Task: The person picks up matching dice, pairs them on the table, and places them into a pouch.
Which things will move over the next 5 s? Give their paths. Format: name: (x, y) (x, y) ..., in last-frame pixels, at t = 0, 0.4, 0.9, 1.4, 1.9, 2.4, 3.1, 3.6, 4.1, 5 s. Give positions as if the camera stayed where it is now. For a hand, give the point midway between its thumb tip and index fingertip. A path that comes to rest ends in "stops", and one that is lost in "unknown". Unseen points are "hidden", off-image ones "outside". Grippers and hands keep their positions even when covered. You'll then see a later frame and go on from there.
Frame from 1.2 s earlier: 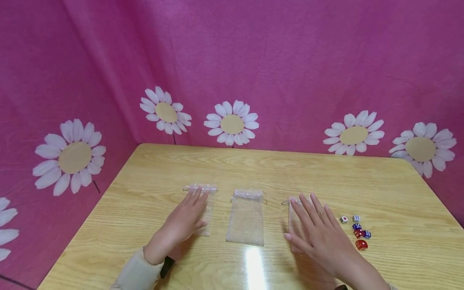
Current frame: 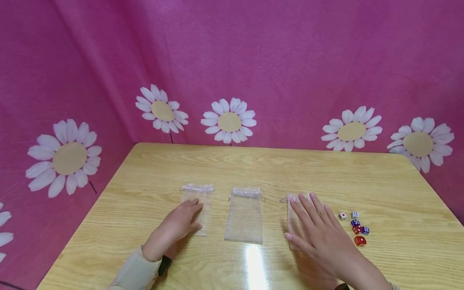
large red die: (360, 241) (360, 241) (360, 241) (360, 241) (360, 241) (360, 241) (360, 241) (361, 240) (360, 239) (368, 230)
right hand: (288, 213) (290, 212) (303, 211) (319, 216) (329, 219) (346, 226) (361, 237) (357, 238) (357, 238) (362, 228)

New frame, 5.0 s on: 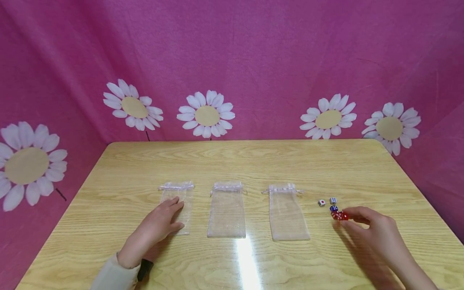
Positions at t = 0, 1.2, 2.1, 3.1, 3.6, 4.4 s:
large red die: (343, 217) (315, 218) (276, 235) (255, 266) (251, 277) (251, 279)
right hand: (339, 214) (314, 217) (277, 234) (254, 266) (251, 274) (251, 275)

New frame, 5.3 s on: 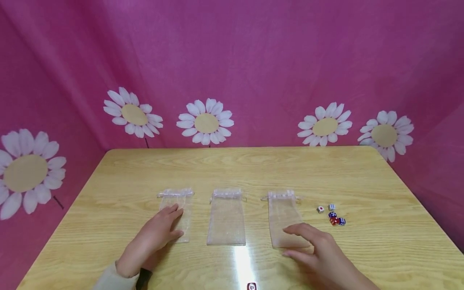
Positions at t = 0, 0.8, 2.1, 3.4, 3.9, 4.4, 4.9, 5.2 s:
smaller red die: (334, 221) (334, 221) (334, 221) (326, 224) (307, 237) (286, 257) (274, 275) (269, 284)
right hand: (283, 238) (321, 216) (331, 218) (325, 223) (307, 236) (285, 255) (273, 275) (269, 278)

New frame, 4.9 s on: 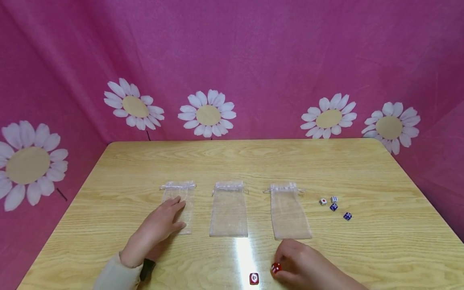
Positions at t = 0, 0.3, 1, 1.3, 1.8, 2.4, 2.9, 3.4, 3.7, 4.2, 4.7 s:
sheer white drawstring pouch: (178, 207) (178, 207) (177, 208) (176, 210) (176, 215) (177, 214) (176, 211) (179, 206) (183, 202) (187, 199) (203, 202)
smaller red die: (276, 267) (272, 275) (270, 278) stops
right hand: (275, 267) (271, 269) (270, 273) (269, 274) (270, 271) (269, 270) (270, 266) (267, 259) (265, 251) (261, 234) (255, 222)

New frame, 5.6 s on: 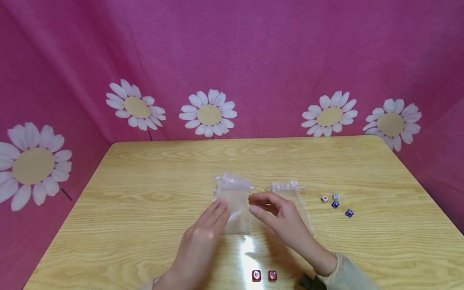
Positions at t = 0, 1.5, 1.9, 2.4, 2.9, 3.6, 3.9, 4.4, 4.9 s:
sheer white drawstring pouch: (232, 198) (244, 202) (243, 206) (240, 211) (236, 218) (227, 225) (224, 229) stops
left hand: (224, 213) (242, 217) (240, 205) (226, 188) (229, 191) (216, 205) (211, 209) (209, 213) (209, 215)
right hand: (251, 200) (257, 191) (258, 190) (256, 194) (252, 202) (248, 209) (245, 212) (245, 215) (241, 217)

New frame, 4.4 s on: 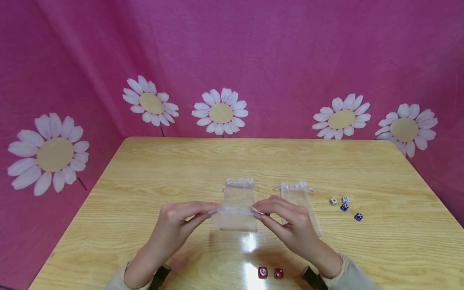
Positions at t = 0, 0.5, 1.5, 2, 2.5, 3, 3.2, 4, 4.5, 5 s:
sheer white drawstring pouch: (233, 226) (233, 224) (213, 230) (206, 227) (205, 228) (208, 228) (209, 227) (213, 224) (213, 224) hidden
left hand: (221, 208) (222, 209) (204, 222) (198, 218) stops
right hand: (256, 211) (253, 213) (225, 221) (219, 218) (218, 219) (221, 219) (224, 218) (250, 219) (263, 236) (272, 259)

